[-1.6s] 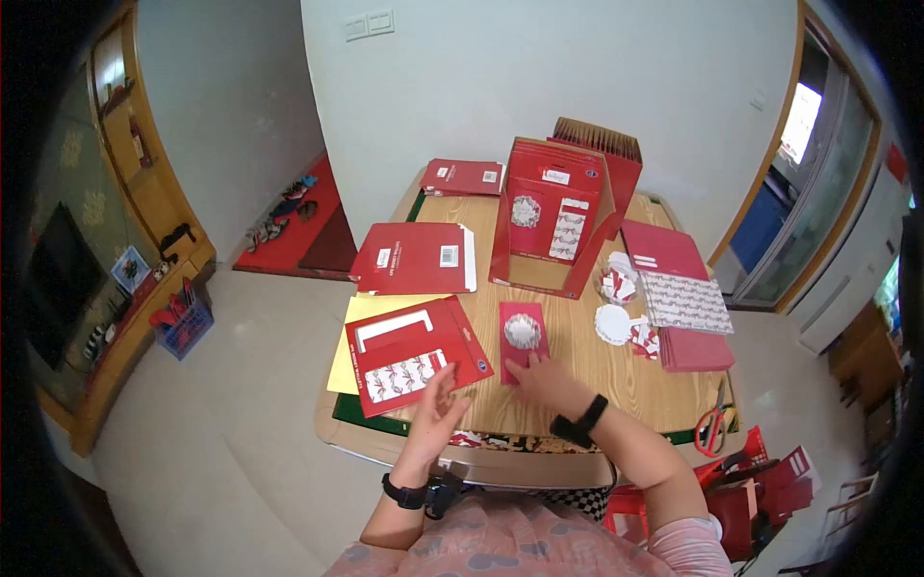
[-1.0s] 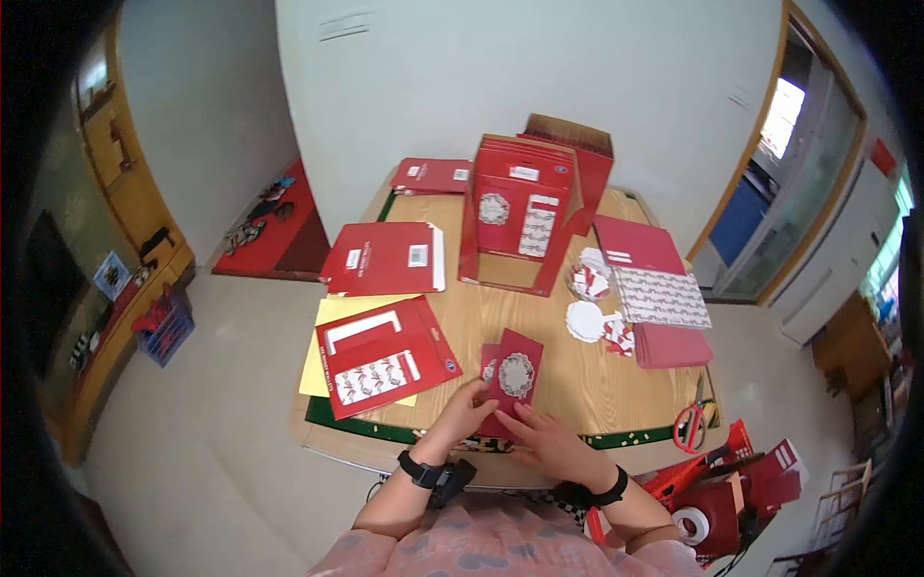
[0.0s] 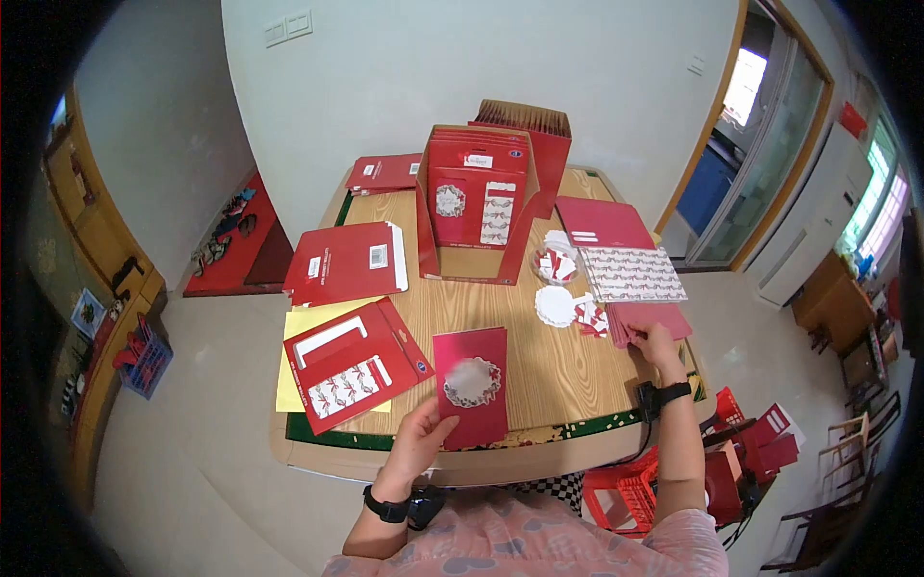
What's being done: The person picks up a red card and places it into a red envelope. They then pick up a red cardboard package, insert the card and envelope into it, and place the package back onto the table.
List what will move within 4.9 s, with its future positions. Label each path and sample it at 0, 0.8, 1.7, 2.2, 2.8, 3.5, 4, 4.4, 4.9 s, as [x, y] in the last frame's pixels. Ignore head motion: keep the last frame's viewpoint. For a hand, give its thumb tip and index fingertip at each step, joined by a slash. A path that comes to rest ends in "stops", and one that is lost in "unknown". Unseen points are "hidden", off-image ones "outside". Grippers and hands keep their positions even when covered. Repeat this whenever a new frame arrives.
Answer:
red card with white wreath: [472, 388] [476, 389] [480, 389] [478, 390] [512, 429] [413, 394] [428, 390] [488, 373] [495, 387]
red card with white wreath: [464, 371] [464, 371] [464, 371] [464, 371] [464, 371] [483, 378] [503, 372] [477, 317] [489, 364]
red envelope: [648, 320] [648, 320] [650, 320] [650, 319] [517, 387] [447, 366] [491, 353] [523, 343] [494, 374]
left hand: [457, 420]/[460, 395] [461, 422]/[464, 395] [466, 420]/[468, 397] [461, 424]/[464, 399] [474, 431]/[475, 419] [401, 413]/[395, 397] [411, 405]/[411, 390] [468, 389]/[462, 369] [490, 402]/[475, 359]
right hand: [632, 340]/[632, 326] [633, 339]/[633, 325] [637, 341]/[636, 328] [639, 341]/[640, 328] [555, 396]/[544, 385] [489, 412]/[483, 376] [514, 408]/[512, 378] [530, 383]/[524, 367] [507, 393]/[516, 357]

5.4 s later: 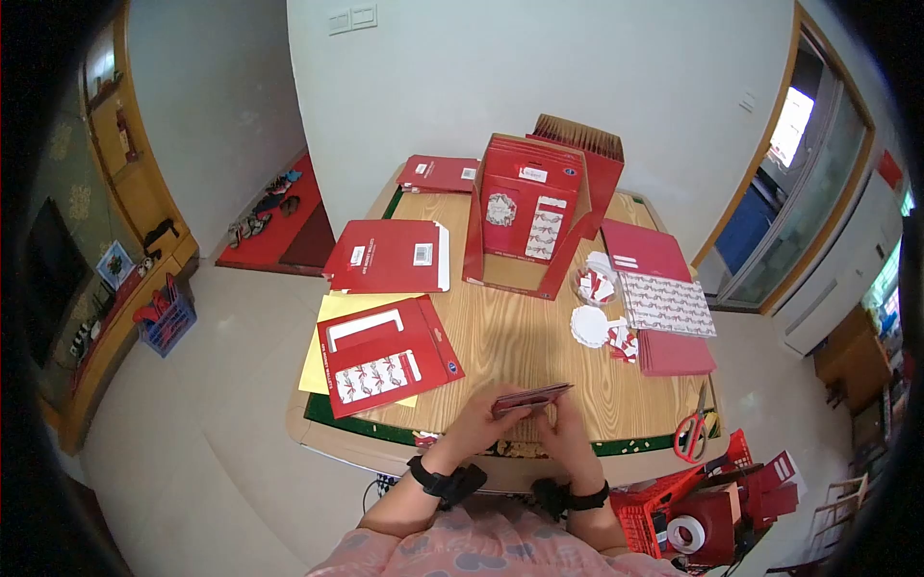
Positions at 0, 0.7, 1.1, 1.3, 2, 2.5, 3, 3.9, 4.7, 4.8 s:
red card with white wreath: [528, 401] [535, 413] [529, 427] [534, 427] [541, 424] [590, 403] [599, 436] [534, 425] [506, 406] [506, 404]
red cardboard package with windows: [387, 355] [387, 355] [387, 355] [387, 355] [387, 355] [391, 355] [486, 431] [502, 440] [493, 422] [494, 419]
left hand: [527, 410]/[529, 397] [496, 426]/[491, 400] [489, 430]/[496, 420] [496, 429]/[505, 419] [498, 431]/[505, 414] [373, 366]/[372, 339] [462, 452]/[478, 427] [482, 455]/[495, 428] [431, 420]/[410, 379] [430, 421]/[409, 380]
right hand: [540, 414]/[548, 381] [565, 420]/[573, 397] [571, 438]/[576, 406] [561, 436]/[567, 408] [572, 425]/[575, 406] [617, 419]/[622, 404] [621, 441]/[625, 424] [574, 433]/[576, 416] [566, 403]/[564, 385] [568, 399]/[568, 380]

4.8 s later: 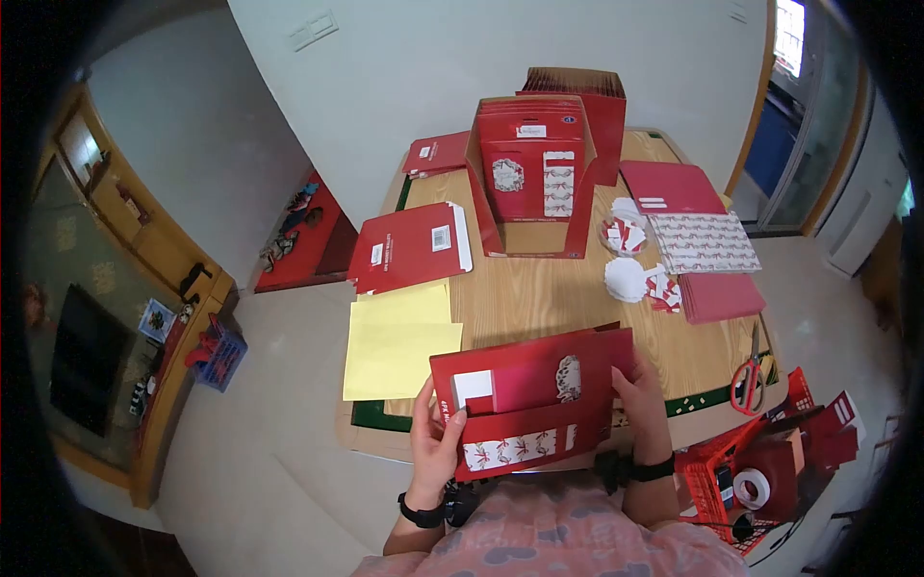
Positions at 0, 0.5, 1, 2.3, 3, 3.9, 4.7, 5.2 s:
red card with white wreath: [543, 381] [536, 392] [535, 406] [515, 382] [490, 357] hidden [511, 407] [510, 410]
red cardboard package with windows: [528, 401] [532, 408] [537, 414] [528, 394] [549, 341] [549, 417] [558, 389] [555, 386]
left hand: [462, 413]/[434, 374] [438, 396]/[445, 370] [434, 398]/[447, 373] [459, 404]/[449, 373] [461, 394]/[395, 344] [504, 444]/[486, 401] [478, 405]/[475, 387] [476, 403]/[457, 381]
right hand: [607, 367]/[605, 346] [615, 381]/[608, 360] [605, 403]/[591, 382] [604, 385]/[610, 343] [617, 383]/[608, 375] [643, 394]/[627, 370] [635, 390]/[640, 370] [652, 388]/[688, 365]

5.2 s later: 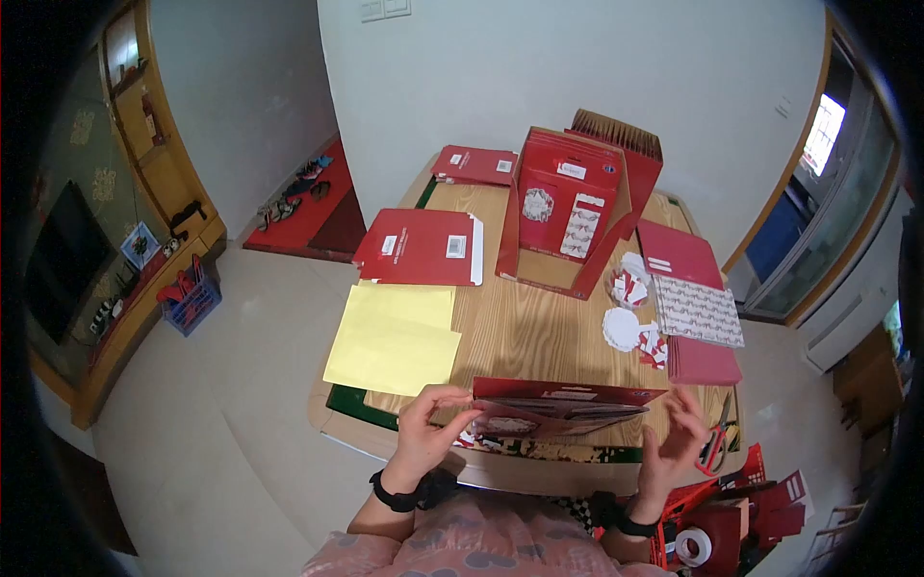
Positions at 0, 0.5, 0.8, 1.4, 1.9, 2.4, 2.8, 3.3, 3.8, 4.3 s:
left hand: [475, 413]/[463, 388] [479, 418]/[474, 394] [475, 417]/[467, 393] [475, 398]/[460, 381] [475, 396]/[459, 374] [475, 402]/[468, 379] [477, 403]/[471, 388] [480, 407]/[473, 396] [479, 404]/[472, 397] [481, 396]/[476, 381]
right hand: [640, 428]/[678, 413] [541, 445]/[542, 416] [639, 436]/[666, 421] [623, 410]/[648, 392] [619, 408]/[645, 389] [619, 413]/[643, 393] [621, 416]/[642, 397] [623, 414]/[635, 404] [628, 411]/[636, 408] [627, 400]/[642, 392]

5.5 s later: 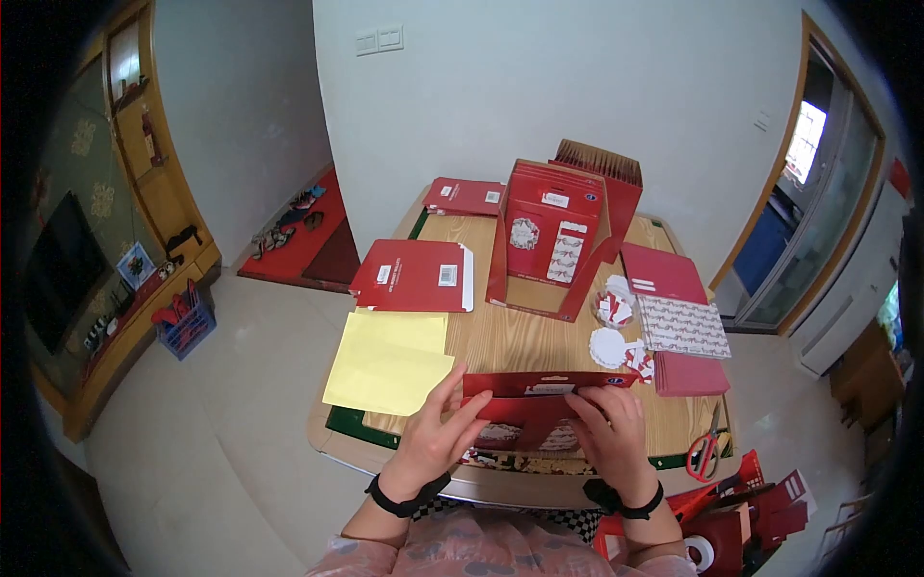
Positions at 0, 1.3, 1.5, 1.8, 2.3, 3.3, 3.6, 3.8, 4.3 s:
red cardboard package with windows: [537, 413] [543, 420] [540, 421] [539, 426] [542, 438] stops
left hand: [482, 422]/[487, 394] [516, 450]/[535, 425] [536, 429]/[555, 397] [538, 435]/[554, 406] [533, 456]/[558, 432] [523, 464]/[548, 437] [532, 458]/[549, 440] [521, 474]/[546, 449] [507, 468]/[535, 438]
right hand: [579, 425]/[574, 398] [583, 428]/[575, 396] [580, 431]/[571, 397] [581, 437]/[574, 402] [596, 443]/[591, 434] [581, 455]/[583, 445] [570, 464]/[572, 455] [574, 466]/[567, 456] [562, 472]/[564, 446]

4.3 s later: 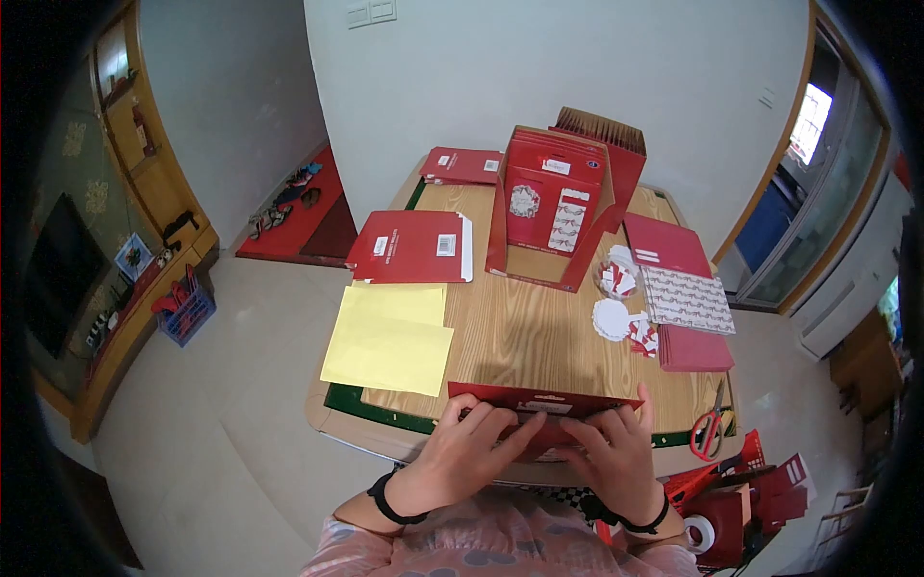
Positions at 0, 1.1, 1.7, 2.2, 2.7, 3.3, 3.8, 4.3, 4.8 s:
red card with white wreath: hidden [478, 437] [497, 394] [498, 391] [503, 394] [506, 399] [510, 403] stops
red cardboard package with windows: [543, 423] [524, 415] [544, 377] [546, 374] [553, 373] [553, 373] stops
left hand: [509, 447]/[537, 415] [470, 425]/[435, 389] [474, 373]/[460, 364] [472, 372]/[460, 362] [487, 384]/[484, 361] [505, 372]/[492, 373] [518, 385]/[510, 381] stops
right hand: [566, 451]/[568, 424] [594, 432]/[608, 409] [610, 388]/[623, 381] [619, 381]/[634, 373] [601, 384]/[611, 372] [600, 383]/[608, 388] [604, 388]/[614, 390] [596, 395]/[600, 387] [607, 384]/[610, 381]

